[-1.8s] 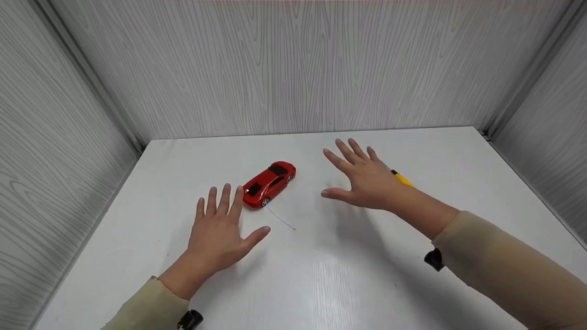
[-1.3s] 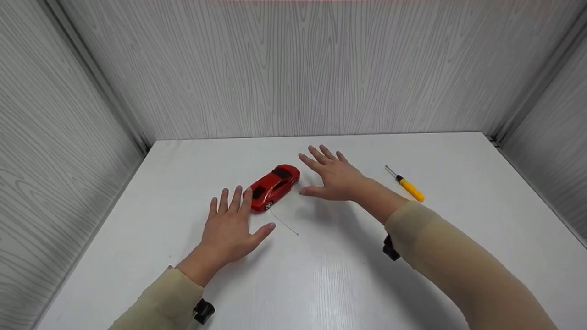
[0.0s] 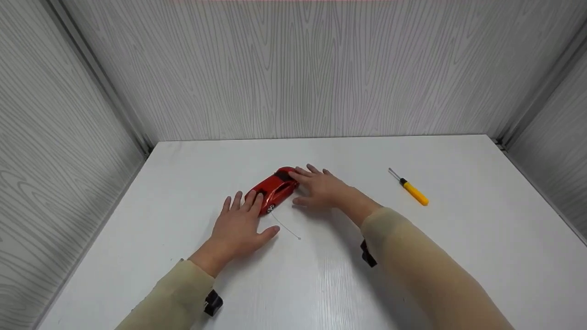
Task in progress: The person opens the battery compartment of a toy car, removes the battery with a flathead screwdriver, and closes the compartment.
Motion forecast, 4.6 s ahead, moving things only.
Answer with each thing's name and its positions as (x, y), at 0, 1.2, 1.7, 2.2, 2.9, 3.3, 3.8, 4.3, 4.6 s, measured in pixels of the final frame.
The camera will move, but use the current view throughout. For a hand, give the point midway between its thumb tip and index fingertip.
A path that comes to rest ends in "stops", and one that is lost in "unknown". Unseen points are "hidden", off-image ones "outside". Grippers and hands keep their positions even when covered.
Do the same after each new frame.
red toy car: (274, 190) (299, 199) (311, 208) (319, 216) (328, 225) (332, 230) stops
left hand: (266, 208) (281, 215) (292, 223) (299, 230) unknown
right hand: (287, 183) (316, 202) (330, 213) (341, 224) (353, 237) unknown

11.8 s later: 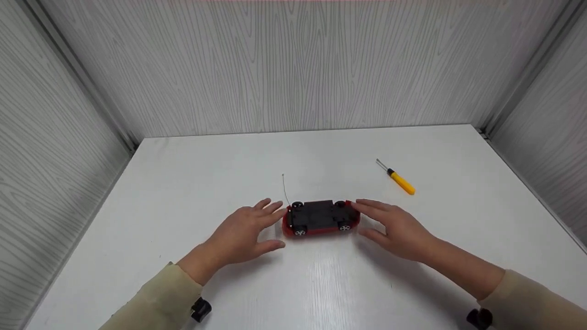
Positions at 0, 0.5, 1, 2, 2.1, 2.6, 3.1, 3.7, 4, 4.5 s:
left hand: (282, 223) (286, 231) (289, 235) (306, 257) (307, 258) (319, 266) (324, 269) (321, 255) (312, 228) (311, 217)
right hand: (353, 214) (351, 226) (353, 221) (346, 198) (344, 196) (333, 192) (331, 194) (337, 186) (340, 185) (339, 193)

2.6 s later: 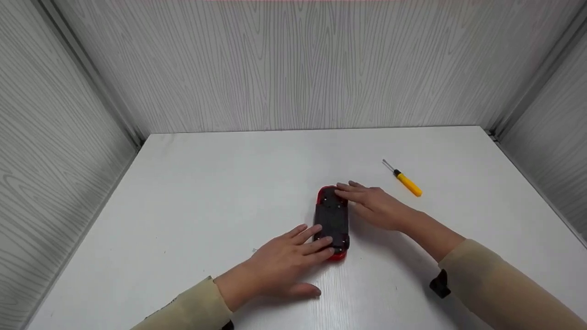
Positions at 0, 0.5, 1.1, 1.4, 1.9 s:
left hand: (324, 266) (329, 269) (326, 256) (318, 228) (316, 217)

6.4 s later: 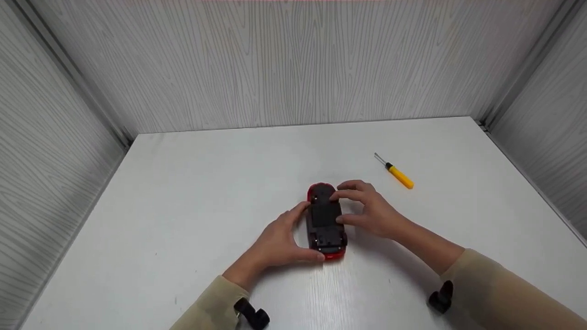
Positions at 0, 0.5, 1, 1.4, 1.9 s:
black battery cover: (326, 214) (325, 214) (326, 214) (327, 207) (351, 193)
right hand: (330, 207) (331, 204) (331, 202) (335, 197) (357, 185)

